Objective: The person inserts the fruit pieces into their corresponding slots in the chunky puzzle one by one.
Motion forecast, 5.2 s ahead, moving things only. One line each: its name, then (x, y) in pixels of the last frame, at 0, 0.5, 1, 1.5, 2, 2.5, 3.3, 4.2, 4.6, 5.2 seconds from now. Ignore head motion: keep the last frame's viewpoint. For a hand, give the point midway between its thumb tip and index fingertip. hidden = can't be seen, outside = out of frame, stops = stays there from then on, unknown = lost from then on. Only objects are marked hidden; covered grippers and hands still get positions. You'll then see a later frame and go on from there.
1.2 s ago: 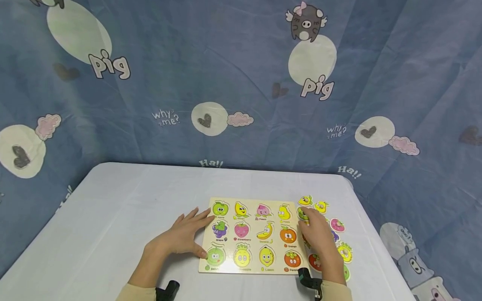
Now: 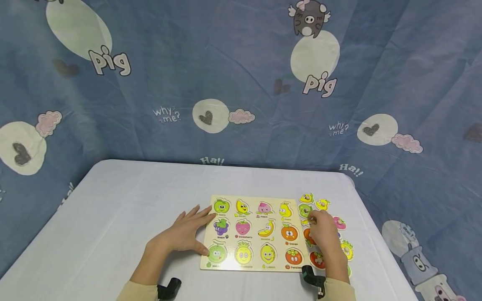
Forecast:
yellow banana puzzle piece: (307, 222) (307, 222) (307, 222) (307, 222) (307, 221) (307, 219) (301, 217) (291, 222) (288, 223) (279, 230)
right hand: (302, 221) (303, 222) (303, 222) (303, 222) (303, 220) (303, 219) (296, 219) (288, 222) (284, 224) (275, 225)

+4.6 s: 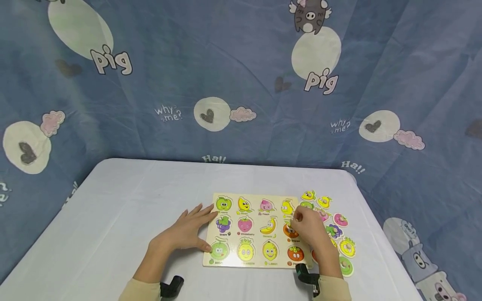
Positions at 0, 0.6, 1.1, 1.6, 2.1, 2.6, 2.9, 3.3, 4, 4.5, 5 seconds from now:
yellow banana puzzle piece: (290, 221) (282, 227) (274, 227) (271, 228) (269, 229) (267, 229) (267, 229) (267, 228) (267, 228) (266, 228) (270, 226)
right hand: (287, 222) (277, 223) (272, 224) (268, 225) (265, 226) (262, 226) (261, 226) (261, 226) (262, 227) (260, 226) (264, 223)

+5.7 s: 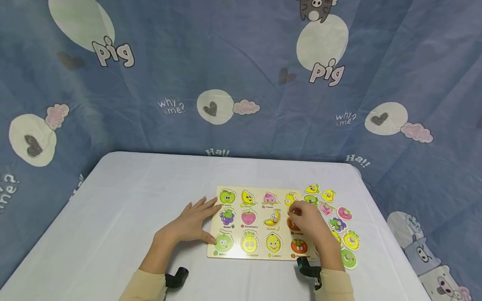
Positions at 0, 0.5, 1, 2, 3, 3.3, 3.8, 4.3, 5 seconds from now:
right hand: (280, 213) (287, 213) (293, 217) (304, 225) (306, 226) (306, 225) (306, 226) (306, 225) (300, 224)

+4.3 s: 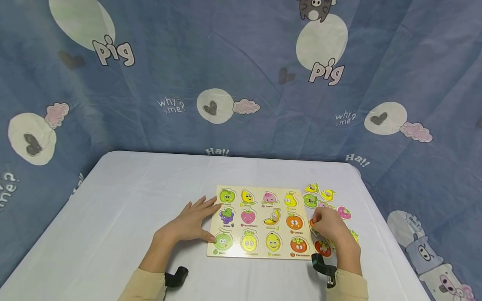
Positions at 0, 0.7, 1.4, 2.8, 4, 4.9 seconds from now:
orange fruit puzzle piece: (313, 223) (308, 221) (303, 221) (293, 221) stops
right hand: (306, 225) (299, 223) (294, 220) (286, 219) stops

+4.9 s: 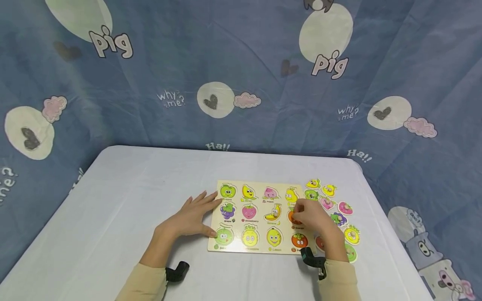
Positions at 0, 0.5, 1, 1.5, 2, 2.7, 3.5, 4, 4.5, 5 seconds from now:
pink peach puzzle piece: (327, 203) (327, 203) hidden hidden hidden hidden hidden (320, 197) (315, 196) (307, 194)
right hand: (286, 215) (289, 207) (299, 196) (313, 200) (318, 202) (319, 201) (318, 199) (316, 198) (311, 196) (301, 194)

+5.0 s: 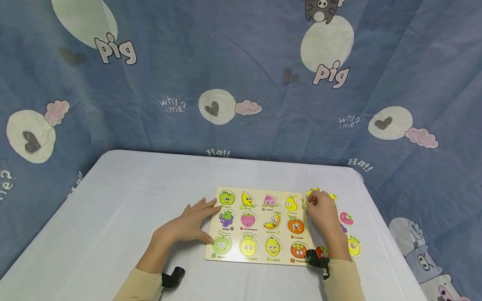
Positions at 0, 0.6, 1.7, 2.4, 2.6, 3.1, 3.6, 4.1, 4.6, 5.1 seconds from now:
pink peach puzzle piece: (307, 202) (298, 203) (282, 203) (274, 204) (272, 204) (267, 204) stops
right hand: (301, 201) (292, 202) (277, 201) (270, 204) (269, 204) (261, 202) stops

